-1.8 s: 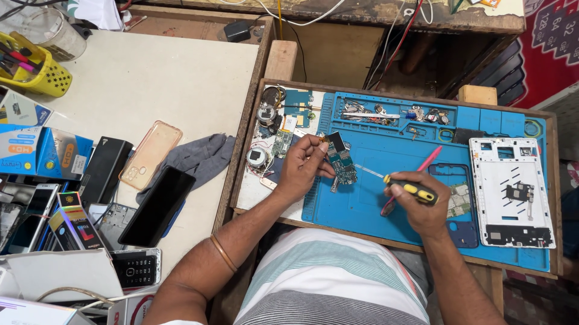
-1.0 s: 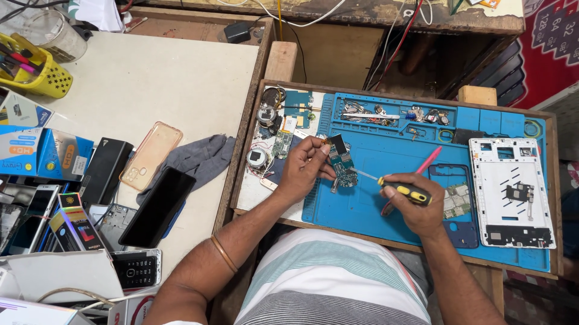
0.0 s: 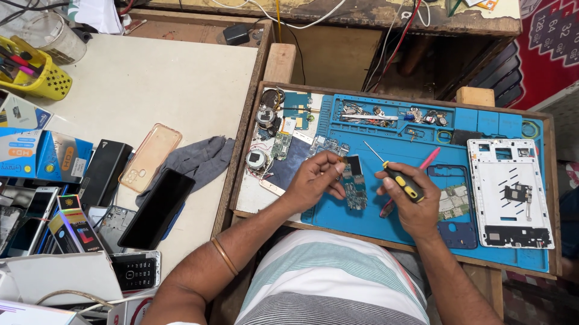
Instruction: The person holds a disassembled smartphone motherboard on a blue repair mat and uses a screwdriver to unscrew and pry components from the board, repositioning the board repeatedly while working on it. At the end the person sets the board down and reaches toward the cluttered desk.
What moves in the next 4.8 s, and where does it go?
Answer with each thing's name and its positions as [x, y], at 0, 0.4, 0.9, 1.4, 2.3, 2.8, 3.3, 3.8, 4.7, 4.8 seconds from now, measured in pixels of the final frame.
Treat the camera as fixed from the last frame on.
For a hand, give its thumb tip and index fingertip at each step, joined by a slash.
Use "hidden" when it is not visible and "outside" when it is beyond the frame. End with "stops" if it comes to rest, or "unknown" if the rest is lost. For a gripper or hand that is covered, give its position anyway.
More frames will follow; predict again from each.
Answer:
smartphone motherboard: [354, 181] [363, 196] [367, 195] [366, 196] [359, 182] [349, 167] [350, 170] stops
yellow and black screwdriver: [396, 176] [386, 184] [389, 184] [387, 185] [401, 178] [397, 192] [400, 188] [387, 193] [394, 189] [392, 191]
left hand: [339, 166]/[343, 167] [349, 180]/[355, 181] [352, 184]/[356, 183] [351, 184]/[357, 184] [343, 170]/[348, 171] [331, 158]/[335, 161] [334, 160]/[338, 162] stops
right hand: [387, 182]/[390, 166] [374, 191]/[379, 176] [376, 189]/[382, 177] [375, 190]/[380, 179] [392, 180]/[394, 170] [388, 193]/[387, 179] [393, 189]/[390, 177] [381, 195]/[379, 182] stops

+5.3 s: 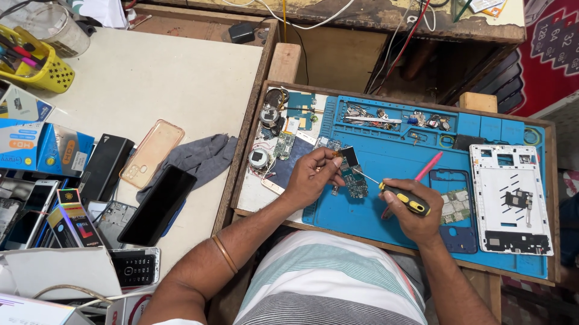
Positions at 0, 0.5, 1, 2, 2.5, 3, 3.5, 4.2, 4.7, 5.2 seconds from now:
smartphone motherboard: [353, 172] [353, 172] [353, 172] [351, 172] [354, 175] [349, 168] [350, 171] [347, 167] [342, 162] [339, 160]
yellow and black screwdriver: [396, 193] [380, 201] [396, 194] [398, 194] [393, 197] [397, 194] [399, 194] [407, 191] [415, 187] [400, 196]
left hand: [338, 162]/[342, 164] [339, 163]/[343, 163] [338, 161]/[342, 163] [337, 161]/[341, 163] [340, 164]/[343, 165] [334, 157]/[338, 159] [335, 159]/[339, 162] [332, 155]/[334, 161] [326, 149]/[329, 155] [324, 148]/[328, 152]
right hand: [388, 195]/[386, 183] [371, 206]/[369, 193] [386, 195]/[384, 184] [389, 196]/[386, 187] [386, 199]/[382, 188] [388, 197]/[385, 185] [390, 195]/[388, 183] [397, 193]/[394, 182] [406, 188]/[405, 177] [392, 198]/[389, 186]

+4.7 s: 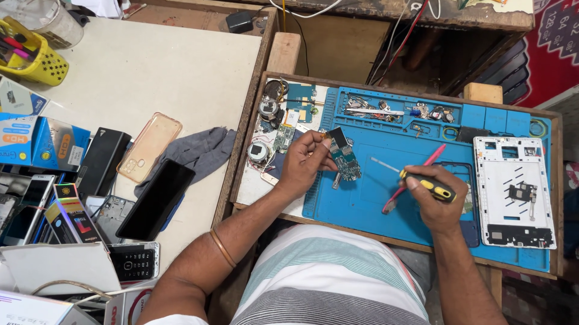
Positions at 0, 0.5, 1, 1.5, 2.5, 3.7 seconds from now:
smartphone motherboard: [343, 154] [340, 153] [341, 153] [358, 169] [368, 190] [390, 185]
yellow and black screwdriver: [417, 180] [401, 189] [400, 190] [413, 169] [381, 177] [408, 171]
grey cloth: [198, 152] [198, 152] [198, 152] [198, 152] [200, 155] [211, 140]
left hand: [327, 142]/[330, 148] [324, 140]/[328, 145] [325, 141]/[329, 146] [342, 159]/[346, 157] [205, 162]/[199, 138] [151, 95]/[130, 76]
right hand: [408, 181]/[406, 170] [393, 191]/[391, 179] [391, 191]/[388, 180] [402, 177]/[408, 161] [370, 187]/[376, 171] [395, 179]/[404, 166]

